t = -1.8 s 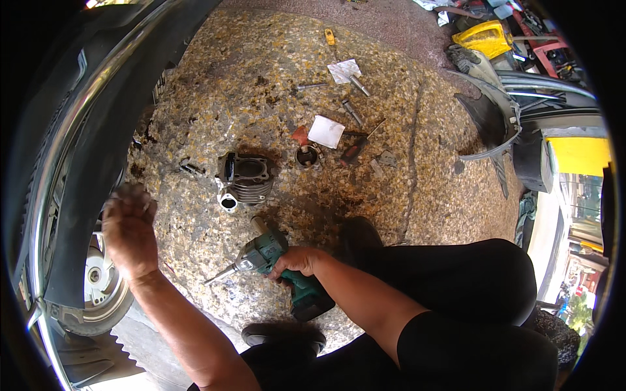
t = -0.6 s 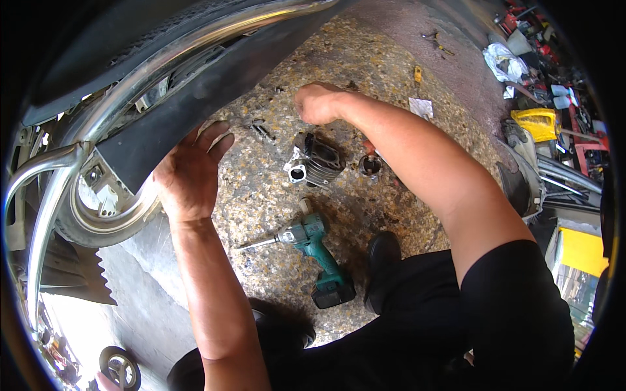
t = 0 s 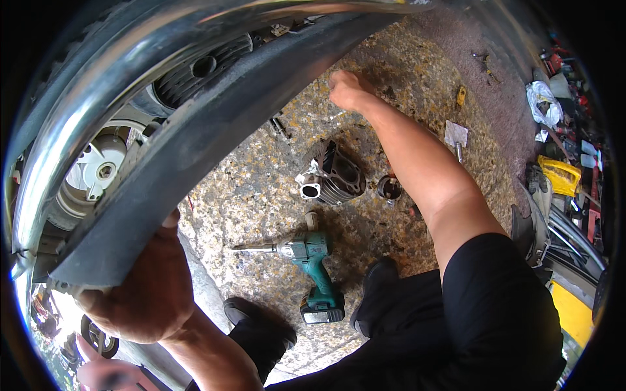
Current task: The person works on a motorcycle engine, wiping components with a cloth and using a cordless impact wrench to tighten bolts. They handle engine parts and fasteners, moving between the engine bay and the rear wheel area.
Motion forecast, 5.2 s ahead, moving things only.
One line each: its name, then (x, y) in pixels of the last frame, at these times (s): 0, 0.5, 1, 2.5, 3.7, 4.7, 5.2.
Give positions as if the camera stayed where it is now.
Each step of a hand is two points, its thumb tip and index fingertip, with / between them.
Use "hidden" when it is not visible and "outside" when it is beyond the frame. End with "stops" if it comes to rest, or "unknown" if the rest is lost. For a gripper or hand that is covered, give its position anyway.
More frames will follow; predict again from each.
green cordless impact wrench: (311, 259) (311, 259) (311, 259) (311, 259) (311, 259) (312, 249) (332, 310)
long black plastic side panel: (201, 137) (257, 240) (231, 273) (236, 250) (281, 230) (175, 158) (294, 252)
left hand: (79, 300)/(73, 222) (164, 361)/(198, 320) (159, 343)/(187, 287) (173, 348)/(202, 264) (224, 326)/(233, 308) (60, 246)/(77, 205) (260, 344)/(263, 336)
right hand: (339, 94)/(337, 89) (279, 47)/(289, 42) (281, 19)/(291, 19) (245, 20)/(246, 9) outside (297, 260)/(313, 248) (308, 272)/(309, 264)

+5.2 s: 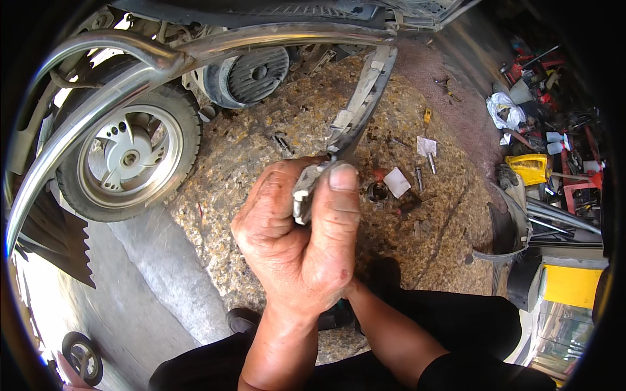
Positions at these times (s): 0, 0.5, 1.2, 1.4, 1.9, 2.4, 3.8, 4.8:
green cordless impact wrench: (337, 313) (388, 173) (380, 150) (377, 148) (380, 145) (375, 147) (409, 125) (398, 109)
long black plastic side panel: (352, 117) (274, 88) (320, 87) (317, 89) (314, 90) (318, 91) (279, 116) (275, 118)
left hand: (339, 165)/(334, 178) (174, 131)/(210, 111) (293, 182)/(273, 131) (292, 173)/(268, 124) (287, 161)/(268, 141) (289, 165)/(276, 148) (196, 132)/(217, 120) (197, 135)/(223, 121)
right hand: (311, 278)/(311, 271) (360, 188)/(365, 178) (341, 161)/(351, 154) (339, 158)/(349, 149) (347, 152)/(347, 145) (336, 155)/(342, 142) (378, 142)/(382, 137) (366, 127)/(369, 110)

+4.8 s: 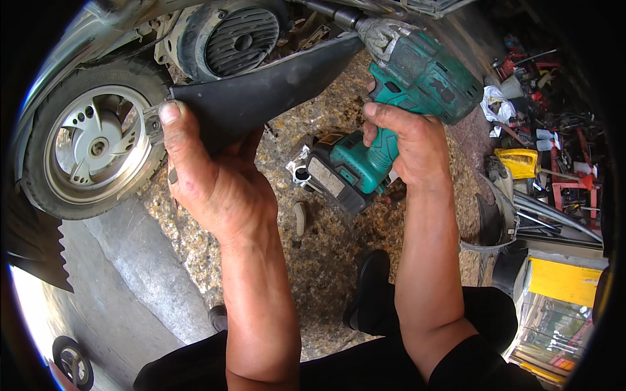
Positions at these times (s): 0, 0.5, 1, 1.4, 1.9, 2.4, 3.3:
left hand: (162, 112)/(197, 95) (157, 112)/(190, 95) (152, 116)/(179, 95) (153, 121)/(180, 97) (150, 127)/(179, 99) (146, 129)/(172, 100) (148, 148)/(168, 89)
right hand: (368, 107)/(371, 89) (363, 97)/(369, 89) (369, 91)/(375, 79) (368, 90)/(375, 78) (365, 106)/(373, 103) (362, 106)/(372, 98) (361, 98)/(368, 83)

